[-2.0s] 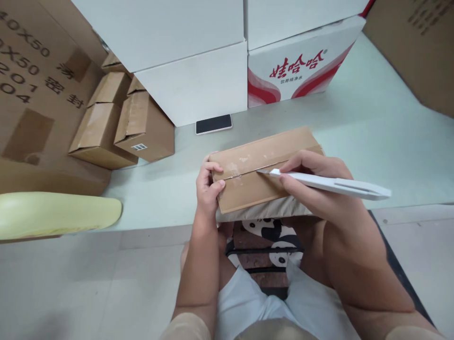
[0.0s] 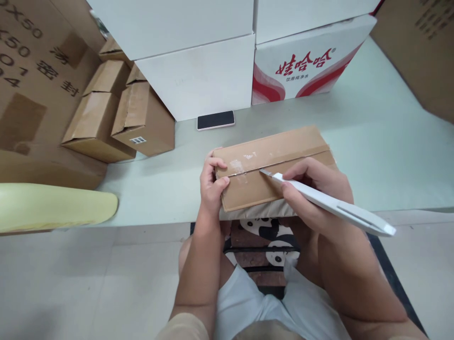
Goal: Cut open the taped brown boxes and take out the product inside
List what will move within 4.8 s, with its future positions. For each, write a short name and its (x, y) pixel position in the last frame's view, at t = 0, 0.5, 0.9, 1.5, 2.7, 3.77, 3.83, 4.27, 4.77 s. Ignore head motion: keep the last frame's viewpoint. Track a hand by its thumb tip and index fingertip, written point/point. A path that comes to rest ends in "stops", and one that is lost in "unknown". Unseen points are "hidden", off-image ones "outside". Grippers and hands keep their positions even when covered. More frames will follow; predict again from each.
large brown cardboard box: (273, 167) (275, 168) (272, 163) (274, 165) (276, 170) (283, 172) (282, 172) (285, 165) (279, 168)
white utility knife: (330, 203) (415, 165) (343, 165) hidden hidden hidden hidden hidden hidden
left hand: (230, 178)/(222, 170) (230, 179)/(220, 169) (226, 173)/(217, 165) (226, 175)/(218, 163) (218, 153)/(197, 178) (222, 163)/(233, 173) (222, 163)/(232, 173) (245, 185)/(247, 173) (223, 183)/(230, 173)
right hand: (283, 186)/(287, 188) (429, 141)/(419, 151) (327, 157)/(334, 153) (321, 158)/(314, 154) (318, 163)/(315, 142) (336, 150)/(320, 142) (337, 150)/(320, 142) (322, 157)/(316, 144) (317, 161)/(317, 145)

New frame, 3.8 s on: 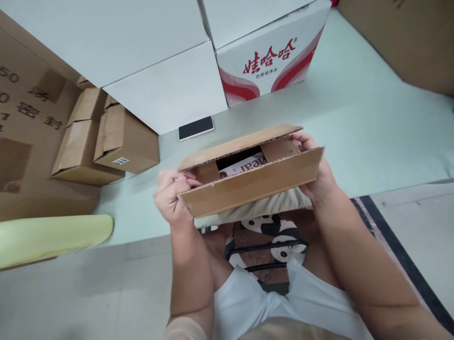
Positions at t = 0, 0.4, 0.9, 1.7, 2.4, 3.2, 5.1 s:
large brown cardboard box: (248, 176) (251, 168) (245, 172) (241, 193) (236, 210) (252, 202) (256, 189)
white Su-per Meal product box: (243, 167) (243, 167) (243, 167) (243, 167) (240, 184) (237, 197) (304, 261)
left hand: (184, 177)/(201, 184) (205, 197)/(217, 181) (181, 199)/(200, 184) (175, 198)/(197, 185) (164, 209)/(189, 184) (176, 199)/(199, 176) (233, 332)/(213, 250)
right hand: (296, 146)/(288, 138) (286, 155)/(284, 140) (285, 159)/(286, 141) (279, 205)/(267, 197) (271, 212)/(262, 195) (264, 184)/(255, 168) (329, 279)/(313, 238)

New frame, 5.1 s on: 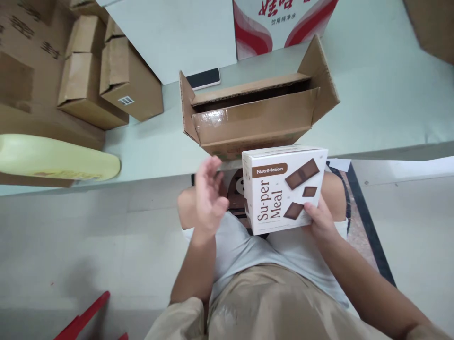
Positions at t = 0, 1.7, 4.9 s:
large brown cardboard box: (255, 118) (255, 118) (385, 48)
white Su-per Meal product box: (284, 188) outside outside
left hand: (225, 206)/(212, 164) outside (189, 107)/(184, 121)
right hand: (301, 201)/(294, 181) outside outside

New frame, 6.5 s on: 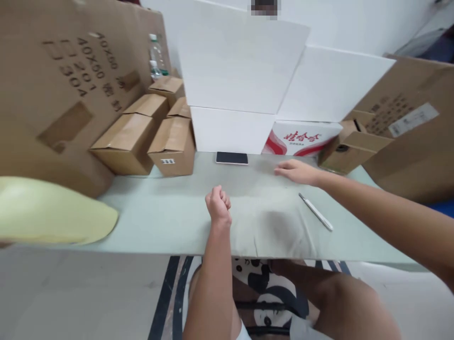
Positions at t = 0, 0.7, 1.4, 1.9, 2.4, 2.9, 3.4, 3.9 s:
small brown box with white label: (173, 146) (173, 146) (173, 148) (182, 147) (190, 159) (203, 176) (235, 188) (278, 200)
left hand: (221, 185)/(216, 201) (188, 192)/(184, 210) (194, 192)/(189, 208) (193, 193)/(187, 209) (182, 193)/(181, 213) (193, 190)/(192, 205) (184, 188)/(186, 209) (252, 190)/(251, 180)
right hand: (274, 172)/(279, 178) (182, 147)/(183, 138) (172, 151)/(182, 147) (162, 147)/(180, 150) unknown

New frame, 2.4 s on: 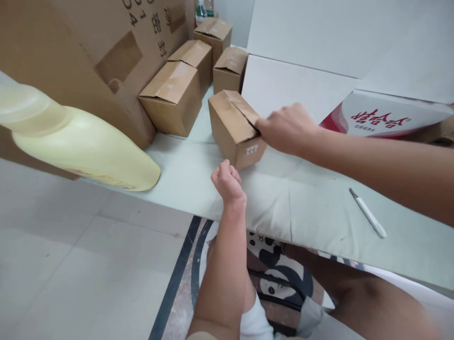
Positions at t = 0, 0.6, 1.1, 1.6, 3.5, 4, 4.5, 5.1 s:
white utility knife: (368, 212) (368, 212) (368, 212) (368, 212) (407, 216) outside (446, 229) (438, 229)
small brown box with white label: (230, 123) (244, 145) (280, 165) (329, 188) (343, 198) (352, 197) (346, 197) (346, 198)
left hand: (227, 158)/(223, 178) (237, 157)/(235, 173) (231, 152)/(230, 176) (311, 170)/(306, 158) (321, 192)/(315, 180) (327, 195)/(320, 182) (326, 194)/(318, 182) (329, 194)/(316, 182)

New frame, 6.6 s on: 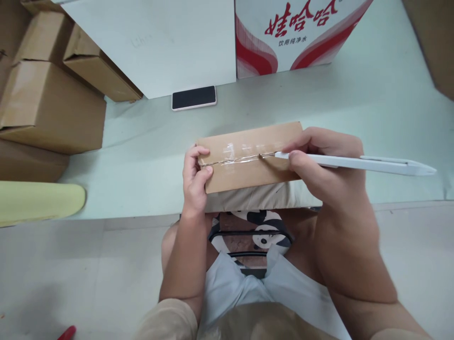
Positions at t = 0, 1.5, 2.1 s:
white utility knife: (351, 163) (319, 172) (333, 166)
right hand: (290, 154)/(287, 160) (275, 167)/(274, 165) (281, 161)/(284, 161)

